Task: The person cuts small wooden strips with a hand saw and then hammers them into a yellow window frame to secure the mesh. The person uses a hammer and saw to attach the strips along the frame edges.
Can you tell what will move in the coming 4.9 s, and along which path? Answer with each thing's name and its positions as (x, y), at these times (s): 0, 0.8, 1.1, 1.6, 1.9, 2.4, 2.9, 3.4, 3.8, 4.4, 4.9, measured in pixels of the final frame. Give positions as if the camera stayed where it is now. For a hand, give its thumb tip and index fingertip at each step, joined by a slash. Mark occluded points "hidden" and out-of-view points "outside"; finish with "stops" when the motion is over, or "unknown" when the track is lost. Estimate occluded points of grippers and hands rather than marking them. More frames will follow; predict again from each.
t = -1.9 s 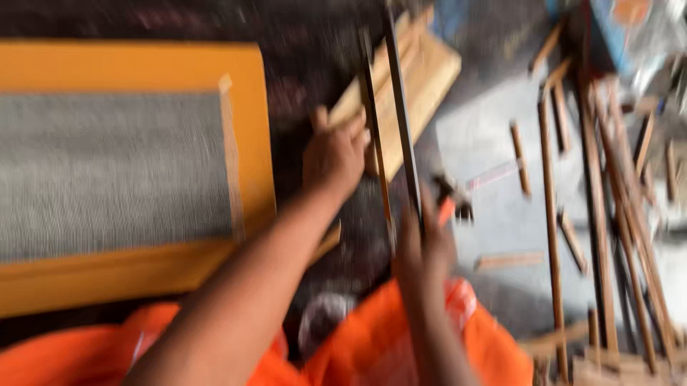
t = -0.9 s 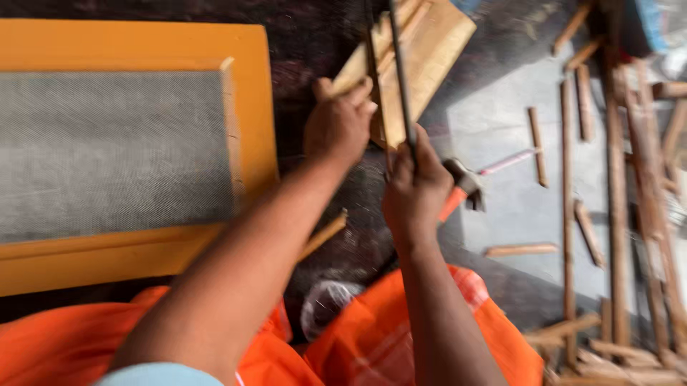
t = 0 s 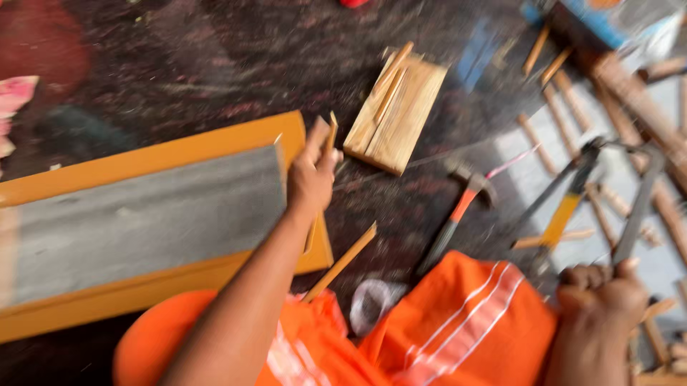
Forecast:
hacksaw with grey metal frame: (606, 204) (583, 204) stops
mitred yellow wooden strip: (330, 145) (288, 230) (282, 220) (282, 220) (282, 220) (282, 220) (282, 220) (282, 220) (290, 215) (295, 212) (288, 186)
left hand: (332, 153)/(320, 124) (308, 218)/(315, 218) (304, 240)/(303, 237) (338, 333)/(331, 323) (360, 333)/(345, 321) (361, 340)/(359, 333) (316, 247)/(301, 239) (309, 234)/(301, 224) (315, 261)/(314, 244) (300, 235)/(300, 231) (308, 205)/(294, 175)
right hand: (626, 266)/(611, 277) (504, 238)/(510, 232) (383, 280)/(387, 258) (389, 299)/(398, 293) (394, 315)/(401, 310) (385, 298)/(402, 289) (372, 269)/(382, 262) (352, 274)/(358, 245) (331, 281)/(339, 246) (334, 254)/(341, 246) (317, 235)/(322, 217)

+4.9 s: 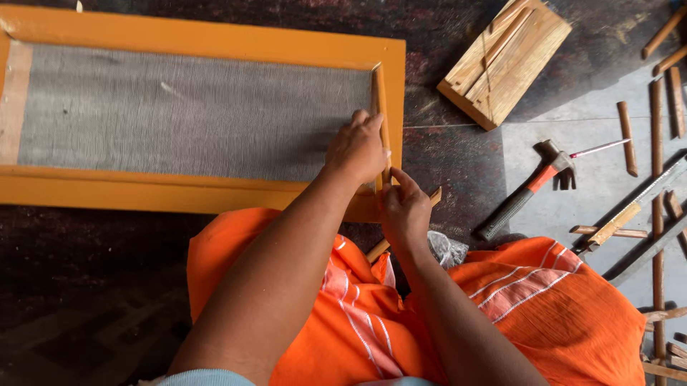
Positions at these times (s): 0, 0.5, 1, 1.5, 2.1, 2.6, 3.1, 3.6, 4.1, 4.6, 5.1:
claw hammer with orange and grey handle: (529, 189) (529, 189) (529, 189) (529, 189) (529, 189) (529, 189) (547, 187) (542, 188) (535, 184) stops
left hand: (386, 152)/(377, 116) (381, 151)/(372, 110) (379, 148)/(372, 111) (364, 132)/(367, 115) (363, 134)/(372, 107) (443, 236)/(439, 240) (428, 251)/(428, 250) (450, 248)/(454, 248) (461, 222)/(462, 219) (463, 217)/(467, 216) (468, 211)/(469, 207)
right hand: (387, 186)/(394, 169) (381, 181)/(387, 165) (378, 188)/(381, 162) (376, 188)/(381, 160) (392, 188)/(388, 161) (539, 208)/(531, 205) (531, 195)/(526, 197) (521, 198)/(520, 202) (501, 200)/(532, 202) (502, 207)/(532, 205) (507, 208)/(517, 214)

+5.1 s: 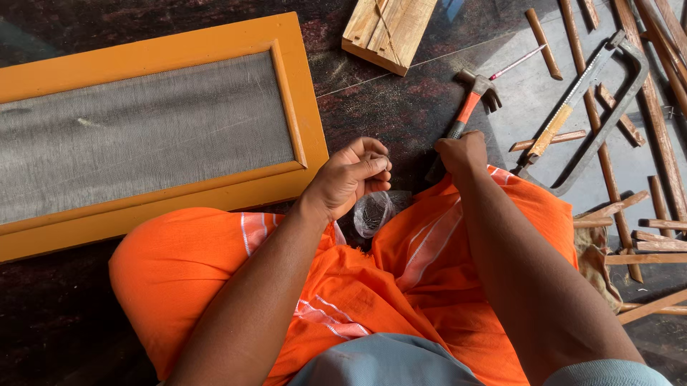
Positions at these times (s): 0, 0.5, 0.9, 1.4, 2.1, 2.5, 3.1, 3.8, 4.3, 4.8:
claw hammer with orange and grey handle: (463, 118) (465, 119) (468, 117) (493, 61) (368, 90) (311, 78) (346, 87) (355, 103) (338, 90) (305, 81)
left hand: (381, 160)/(382, 156) (348, 129)/(355, 121) (315, 95)/(315, 90) (278, 57)/(277, 54) (277, 59)/(275, 56) (274, 58)/(270, 51) (273, 65)/(261, 50) (288, 95)/(272, 83) (285, 94)/(272, 80) (282, 94)/(271, 80)
right hand: (440, 145)/(452, 148) (440, 147)/(448, 154) (448, 137)/(449, 143) (456, 114)/(460, 100) (374, 139)/(378, 107) (329, 124)/(323, 76) (357, 134)/(349, 89) (362, 152)/(363, 110) (349, 139)/(345, 92) (327, 127)/(308, 88)

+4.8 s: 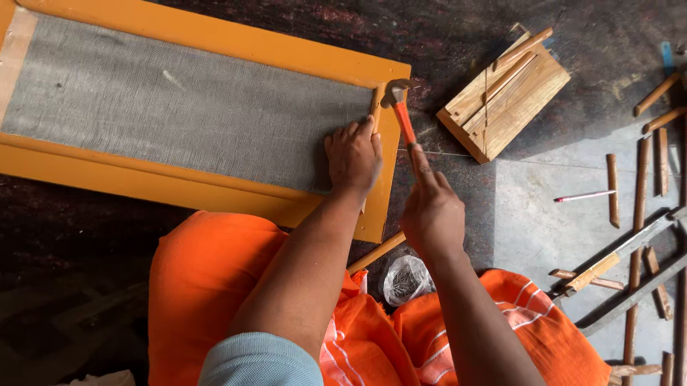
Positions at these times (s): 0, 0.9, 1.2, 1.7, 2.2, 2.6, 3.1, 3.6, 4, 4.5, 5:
claw hammer with orange and grey handle: (408, 131) (432, 123) (418, 135) (488, 193) (500, 217) (480, 218) (476, 216) (456, 217) (432, 214) (417, 212) (417, 220)
left hand: (377, 132)/(371, 115) (378, 131)/(360, 114) (377, 131)/(360, 115) (401, 168)/(418, 151) (422, 255)/(430, 228) (429, 270)/(431, 255) (379, 177)/(376, 171) (378, 175)/(377, 174) (374, 173)/(373, 171) stops
right hand: (418, 184)/(418, 143) (429, 176)/(437, 131) (423, 186)/(426, 139) (461, 247)/(462, 229) (448, 271)/(465, 259) (443, 272)/(456, 257) (442, 264)/(452, 259) (436, 266)/(448, 254) (429, 271)/(449, 234) (421, 274)/(430, 234) (422, 275)/(432, 235)

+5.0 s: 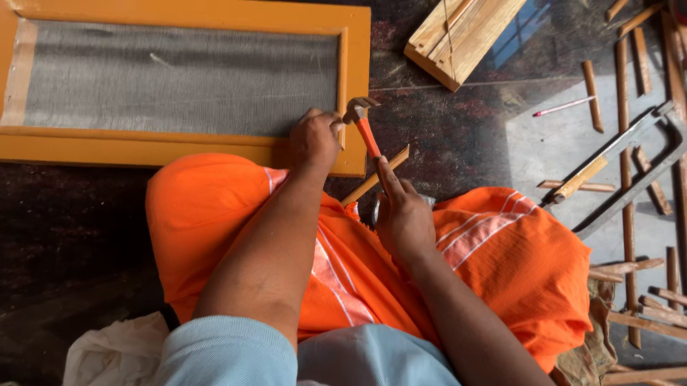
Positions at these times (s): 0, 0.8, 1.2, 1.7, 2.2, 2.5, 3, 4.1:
claw hammer with orange and grey handle: (369, 142) (383, 141) (387, 134) (413, 124) (411, 140) (422, 124) (394, 127) (472, 122)
left hand: (339, 120)/(341, 113) (346, 143)/(323, 131) (340, 143)/(318, 132) (340, 139)/(316, 129) (342, 140)/(318, 127) (337, 138)/(319, 129) (345, 136)/(320, 124) (332, 153)/(330, 146)
right hand: (384, 192)/(384, 152) (388, 189)/(395, 149) (388, 192)/(398, 154) (397, 190)/(416, 151) (394, 185)/(411, 146) (399, 188)/(427, 149) (388, 192)/(392, 151) (453, 140)/(465, 124)

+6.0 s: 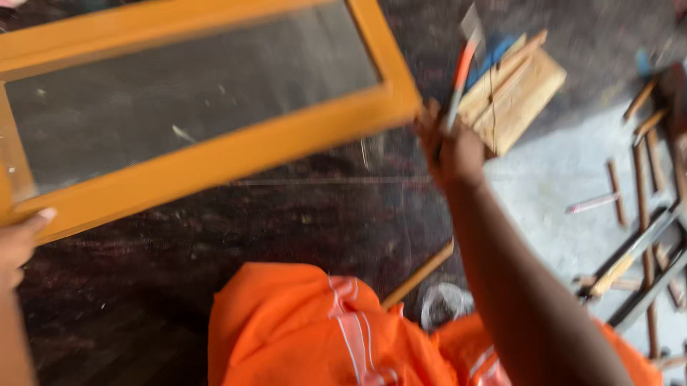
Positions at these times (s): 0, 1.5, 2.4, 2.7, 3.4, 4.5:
claw hammer with orange and grey handle: (459, 84) (595, 270) (558, 260) (558, 262) (560, 266) (556, 268)
yellow window frame with mesh: (199, 102) (609, 248) stops
mitred yellow wooden strip: (419, 276) (345, 234) (317, 217) (316, 212) (339, 220) (348, 225)
left hand: (68, 211)/(14, 224) (349, 229)/(342, 226) (312, 217)/(310, 214) (312, 210)/(309, 211) (342, 213)/(329, 224) (348, 215)/(339, 239)
right hand: (434, 110)/(429, 108) (554, 291)/(560, 285) (529, 285)/(533, 280) (529, 285)/(532, 281) stops

